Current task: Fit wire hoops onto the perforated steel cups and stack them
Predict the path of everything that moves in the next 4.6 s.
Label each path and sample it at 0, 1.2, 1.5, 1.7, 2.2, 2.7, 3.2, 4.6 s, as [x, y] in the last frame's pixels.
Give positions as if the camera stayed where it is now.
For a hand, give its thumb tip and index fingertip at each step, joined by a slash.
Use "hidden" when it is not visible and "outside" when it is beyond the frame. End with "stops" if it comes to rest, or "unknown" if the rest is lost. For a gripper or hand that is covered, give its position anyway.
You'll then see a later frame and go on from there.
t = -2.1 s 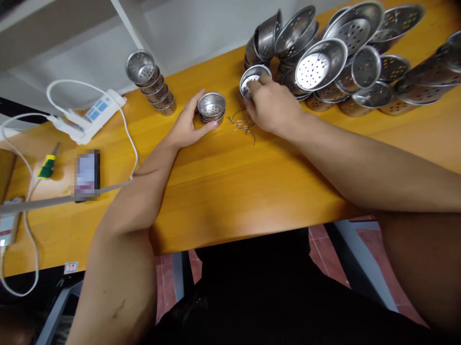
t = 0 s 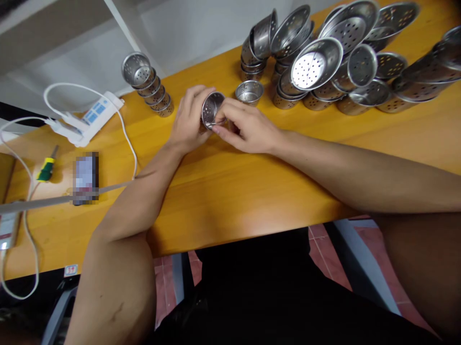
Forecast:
perforated steel cup: [212, 110] [190, 96] [191, 95] [196, 95] [208, 100] [214, 101] [216, 104] [217, 103]
left hand: [218, 132]/[214, 90] [204, 113]/[187, 70] [203, 112]/[194, 72] [205, 112]/[191, 76] [208, 121]/[202, 90] [213, 132]/[211, 99] [214, 132]/[214, 102] [216, 132]/[215, 99]
right hand: [209, 132]/[209, 128] [213, 107]/[240, 116] [226, 132]/[240, 130] [222, 122]/[227, 119] [216, 125]/[212, 95] [209, 126]/[202, 113] [208, 126]/[211, 124] [211, 131]/[206, 120]

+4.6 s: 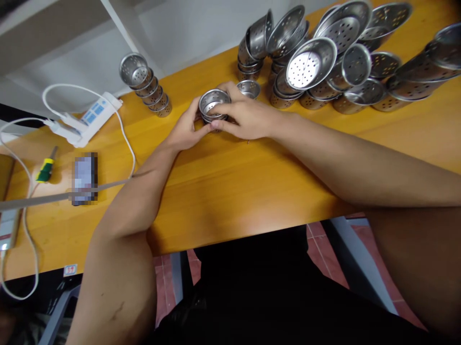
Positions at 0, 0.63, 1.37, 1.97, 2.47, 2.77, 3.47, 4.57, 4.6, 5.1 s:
perforated steel cup: [214, 103] [200, 92] stops
perforated steel cup: [311, 65] [307, 61] [304, 58] [241, 111] [230, 117] [222, 110] [213, 116] [219, 114] [219, 115] [216, 111]
perforated steel cup: hidden hidden hidden [223, 115] [210, 117] [209, 114] [200, 119] [203, 119] [203, 119] [202, 114]
left hand: [214, 132]/[213, 99] [210, 127]/[204, 94] [212, 127]/[204, 93] [222, 132]/[218, 84] [217, 112]/[226, 101] [215, 111]/[221, 112] [218, 121]/[215, 108] [226, 130]/[219, 106] [226, 129]/[219, 105] [212, 115]/[213, 104]

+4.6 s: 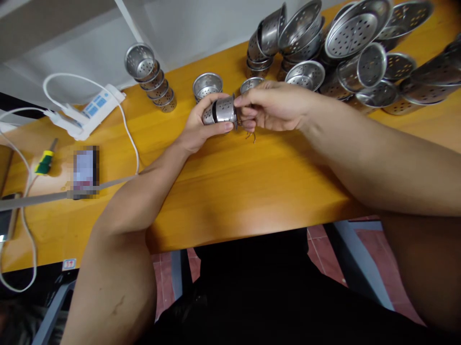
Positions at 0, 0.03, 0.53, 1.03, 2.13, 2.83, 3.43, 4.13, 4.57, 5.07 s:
perforated steel cup: [225, 111] [225, 111] [222, 108] [226, 118] [219, 59] [213, 76] stops
perforated steel cup: [209, 115] [208, 115] [207, 110] [211, 129] hidden [220, 127] [219, 126] [216, 126] [222, 125] [221, 125]
left hand: [232, 127]/[226, 102] [232, 127]/[225, 102] [219, 111]/[219, 100] [220, 109]/[224, 112] unknown
right hand: [222, 99]/[255, 111] [222, 100]/[256, 111] [241, 61]/[260, 94] [248, 119]/[242, 109] [217, 83]/[205, 41] [207, 100]/[201, 69] [207, 97]/[201, 69] [225, 146]/[214, 144] [224, 140]/[223, 137] [222, 142]/[229, 141]

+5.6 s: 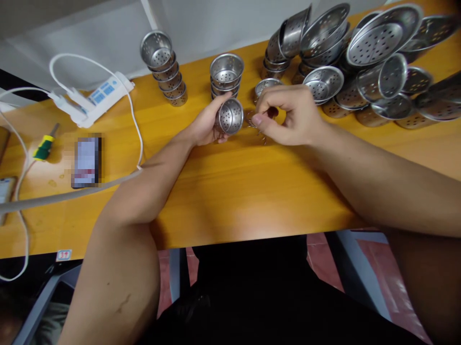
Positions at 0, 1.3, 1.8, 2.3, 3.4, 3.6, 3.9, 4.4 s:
short stack of perforated steel cups: [224, 92] [224, 92] [226, 92] [205, 71] stops
perforated steel cup: [267, 90] [267, 90] [267, 90] [267, 90] [267, 90] [267, 90] [261, 92] [225, 103]
perforated steel cup: [230, 116] [234, 53] [228, 61] [186, 39] stops
left hand: [229, 83]/[234, 117] [242, 104]/[241, 109] [240, 105]/[242, 101] unknown
right hand: [240, 129]/[265, 125] [228, 74]/[223, 26] [220, 88]/[217, 47] [230, 174]/[197, 140] unknown

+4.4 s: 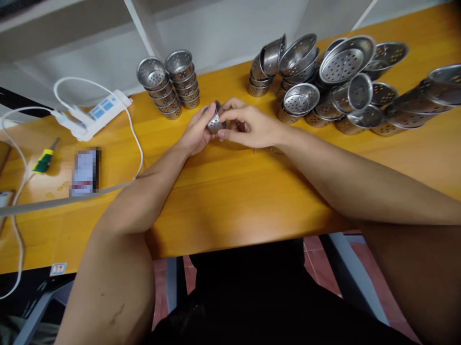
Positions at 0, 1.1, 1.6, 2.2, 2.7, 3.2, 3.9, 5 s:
perforated steel cup: [215, 117] [207, 112] [213, 116] [215, 117] [215, 121] stops
perforated steel cup: [274, 55] [274, 55] [274, 55] [276, 47] [221, 80] [216, 109] [223, 110] [214, 109]
left hand: [215, 95]/[222, 111] [215, 97]/[211, 107] [227, 123]/[212, 104] [227, 127]/[215, 108] [224, 129]/[205, 81] [223, 131]/[214, 92] [227, 132]/[222, 93] [218, 124]/[207, 97]
right hand: [212, 139]/[218, 134] [224, 123]/[244, 127] unknown

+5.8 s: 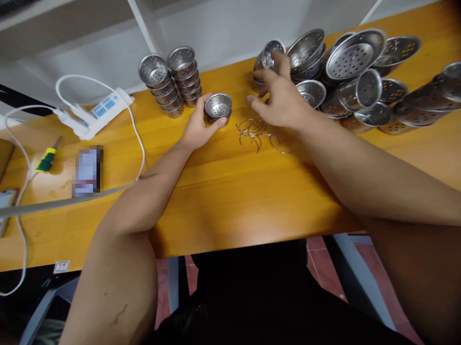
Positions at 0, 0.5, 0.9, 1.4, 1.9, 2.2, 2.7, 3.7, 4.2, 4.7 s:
perforated steel cup: [272, 55] [269, 57] [221, 88] [212, 104] [220, 113] [220, 115] [217, 115] [213, 102] [215, 105] [217, 107]
left hand: [222, 125]/[214, 94] [223, 127]/[212, 92] [221, 124]/[197, 76] [224, 118]/[202, 76] [227, 132]/[223, 88] [223, 139]/[221, 94] [226, 134]/[226, 90] [221, 123]/[203, 80] [225, 123]/[210, 78] [224, 125]/[214, 82]
right hand: [238, 101]/[249, 78] [244, 89]/[248, 71] [228, 112]/[216, 99] [218, 138]/[203, 123] [226, 138]/[215, 135] [224, 134]/[219, 131] [223, 133]/[221, 131] [232, 143]/[245, 136] [228, 124]/[229, 107] [225, 122]/[216, 99]

